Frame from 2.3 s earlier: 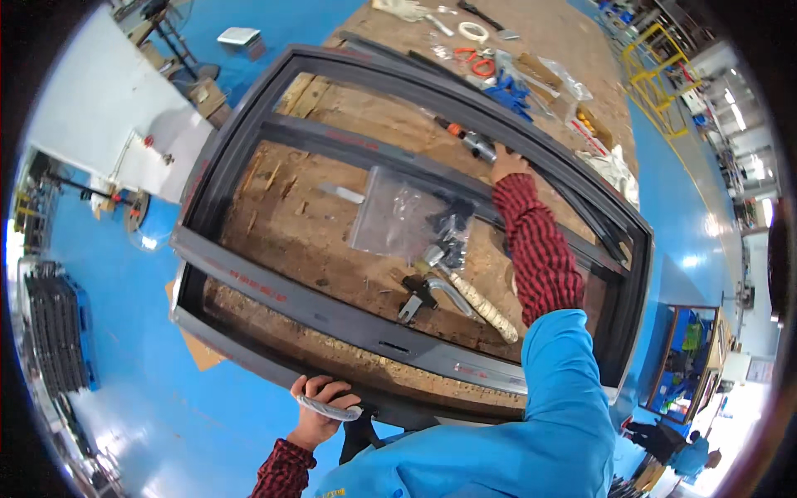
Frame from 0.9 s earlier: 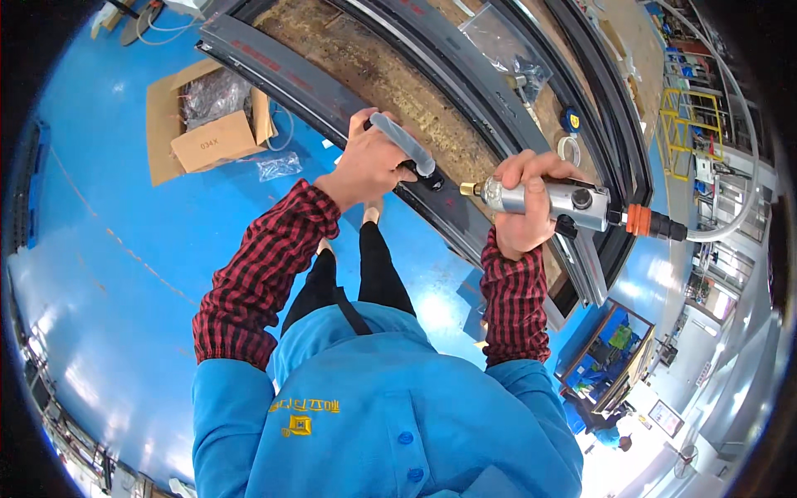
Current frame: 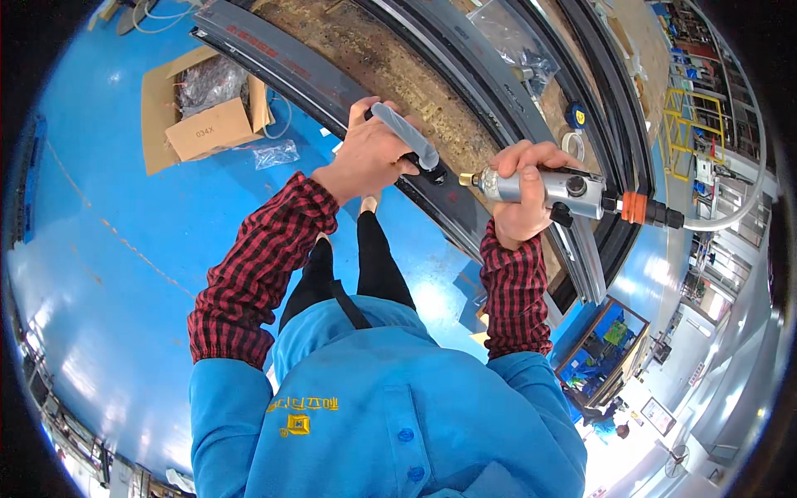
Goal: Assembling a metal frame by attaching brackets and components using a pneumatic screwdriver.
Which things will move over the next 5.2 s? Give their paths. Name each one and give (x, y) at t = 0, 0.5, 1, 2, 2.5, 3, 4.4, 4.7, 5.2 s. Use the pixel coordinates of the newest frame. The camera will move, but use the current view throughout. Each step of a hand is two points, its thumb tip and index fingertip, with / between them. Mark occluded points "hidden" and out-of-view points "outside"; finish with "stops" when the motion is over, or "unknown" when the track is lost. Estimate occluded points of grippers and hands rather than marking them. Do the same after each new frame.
silver pneumatic screwdriver: (552, 190) (531, 200) (525, 196) (524, 192) (520, 187) (524, 187) (535, 185) stops
right hand: (527, 170)/(553, 159) (492, 178)/(523, 168) (482, 177)/(517, 169) (487, 171)/(518, 166) (480, 172)/(512, 163) (476, 169)/(511, 160) (465, 164)/(497, 156) stops

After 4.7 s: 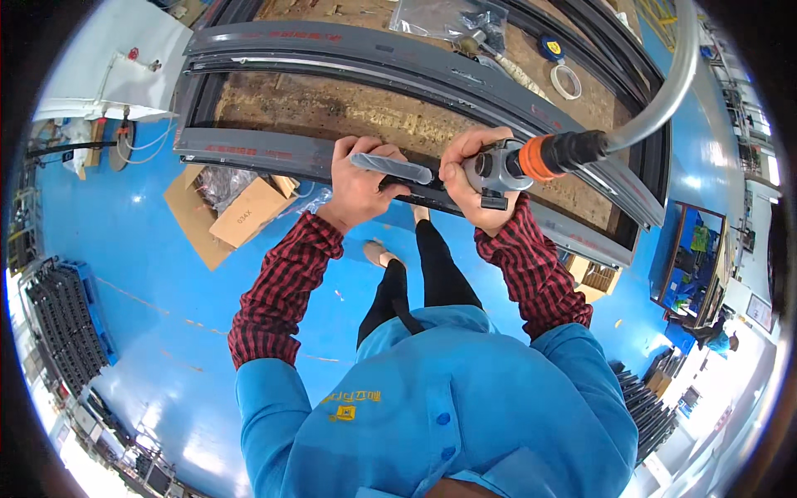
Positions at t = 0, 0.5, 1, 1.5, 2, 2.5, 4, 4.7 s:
silver pneumatic screwdriver: (498, 168) (499, 167) (559, 130) (504, 54) (524, 57) stops
gray window handle with black base: (396, 168) (397, 164) (399, 172) (394, 174) (374, 164) (435, 155) (436, 145) (436, 145)
left hand: (405, 187)/(408, 164) (407, 179)/(407, 161) (407, 189)/(405, 163) (405, 198)/(401, 165) (401, 189)/(403, 167) (404, 187)/(407, 163) (394, 193)/(403, 170) (390, 92)/(375, 95)
right hand: (449, 169)/(470, 148) (448, 165)/(467, 145) (495, 130)/(520, 102) (512, 65)/(521, 42) (364, 177)/(379, 160) (430, 118)/(429, 144) (428, 198)/(437, 170) (563, 99)/(563, 96)

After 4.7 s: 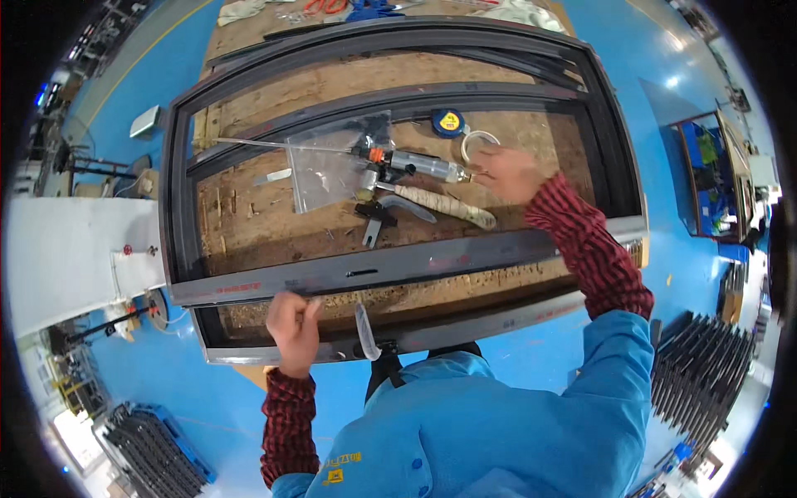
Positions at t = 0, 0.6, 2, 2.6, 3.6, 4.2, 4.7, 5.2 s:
silver pneumatic screwdriver: (421, 166) (421, 166) (497, 160) (414, 385) (360, 387) (373, 394) (369, 386) (361, 366)
left hand: (317, 302)/(307, 311) (381, 202)/(378, 197) (373, 352)/(380, 349) (367, 355)/(376, 353) (378, 348)/(383, 338) (377, 344)/(364, 330) stops
right hand: (482, 172)/(482, 167) (411, 137)/(413, 136) (449, 181)/(419, 135) (386, 391)/(396, 375) (335, 392)/(341, 381) (340, 391)/(354, 378) (338, 381)/(347, 369) (338, 368)/(341, 357)

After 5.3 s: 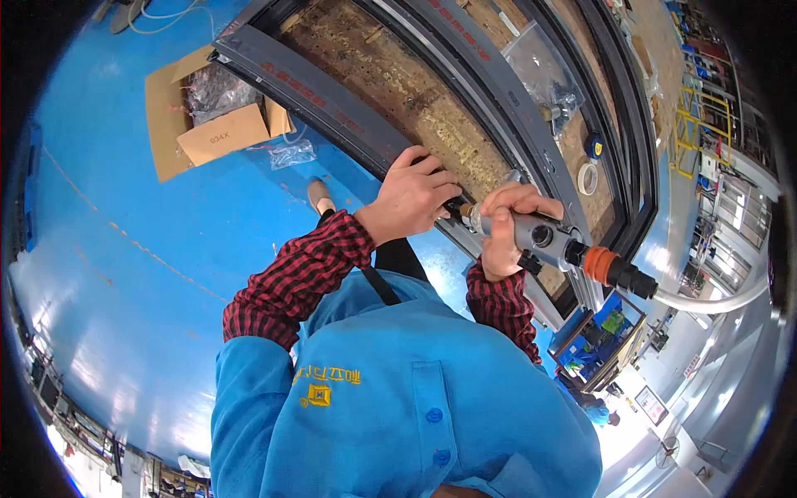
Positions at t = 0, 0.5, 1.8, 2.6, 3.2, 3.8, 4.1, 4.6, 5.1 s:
silver pneumatic screwdriver: (533, 234) (528, 248) (521, 252) (524, 252) (520, 247) (551, 288) (542, 288) (534, 281) (522, 280)
left hand: (444, 208)/(457, 190) (548, 293)/(585, 237) (577, 293)/(598, 265) (442, 204)/(445, 172) (439, 205)/(449, 185) (433, 205)/(448, 187) (431, 204)/(445, 185) (432, 204)/(447, 184) (475, 132)/(493, 118)
right hand: (496, 209)/(525, 205) (514, 222)/(521, 217) (569, 265)/(540, 235) (487, 225)/(520, 221) (488, 223)/(518, 221) (532, 263)/(551, 264) (521, 259)/(543, 262) (509, 253)/(532, 256) (498, 251)/(522, 254)

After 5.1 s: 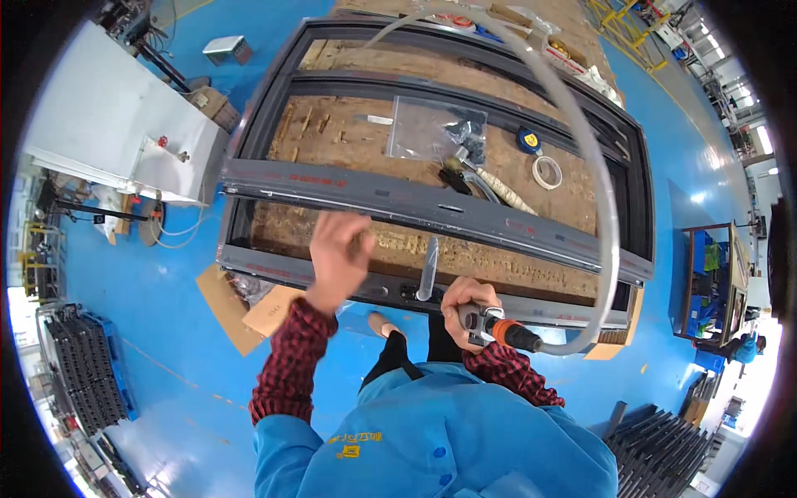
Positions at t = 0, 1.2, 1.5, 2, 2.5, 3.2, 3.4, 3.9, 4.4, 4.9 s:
silver pneumatic screwdriver: (478, 320) (578, 213) (576, 215) (578, 213) (596, 219) (551, 292) (545, 296) (547, 300) (516, 322) (499, 320)
left hand: (374, 238)/(372, 222) (402, 177)/(394, 169) (387, 192)/(380, 187) (399, 193)/(395, 193) (435, 185)/(440, 184) (439, 302)/(443, 311) (442, 303)/(446, 310) (445, 307)/(448, 316) (440, 296)/(451, 296) (446, 295)/(458, 289)
right hand: (442, 310)/(459, 300) (558, 212)/(567, 201) (556, 212)/(566, 203) (557, 214)/(566, 203) (575, 215)/(583, 203) (534, 291)/(542, 273) (528, 297)/(540, 278) (525, 305)/(537, 286) (486, 322)/(504, 304) (468, 315)/(485, 301)

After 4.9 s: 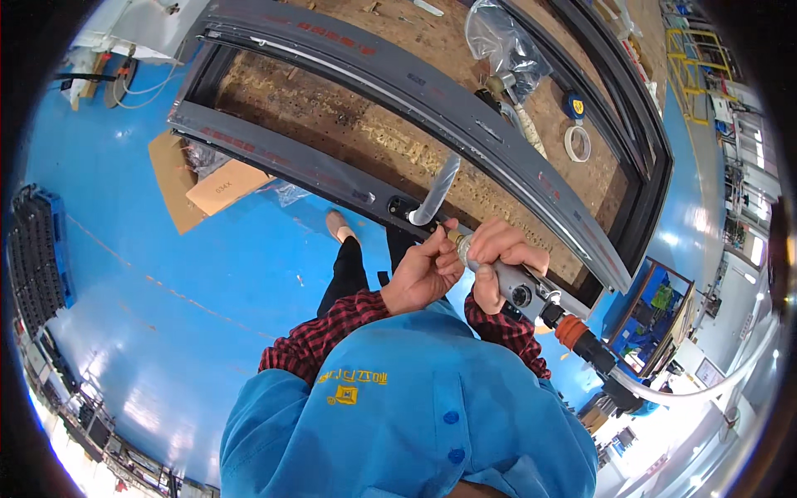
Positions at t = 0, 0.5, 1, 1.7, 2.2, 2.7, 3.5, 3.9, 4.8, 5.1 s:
silver pneumatic screwdriver: (516, 289) (498, 291) (503, 283) (510, 270) (501, 265) (501, 266) (531, 248) (544, 258) (486, 270) (461, 252)
left hand: (439, 225)/(453, 223) (452, 232)/(451, 252) (456, 234)/(457, 254) (401, 269)/(413, 257) (393, 256)/(411, 247) (384, 251)/(397, 235) (364, 234)/(369, 229) (382, 213)/(395, 221) (405, 207)/(420, 204) (410, 212)/(421, 208)
right hand: (480, 268)/(506, 261) (462, 266)/(487, 261) (466, 265)/(494, 258) (471, 252)/(497, 244) (462, 247)/(492, 238) (467, 248)/(499, 239) (503, 238)/(520, 220) (520, 245)/(539, 227) (445, 252)/(477, 238) (415, 237)/(446, 220)

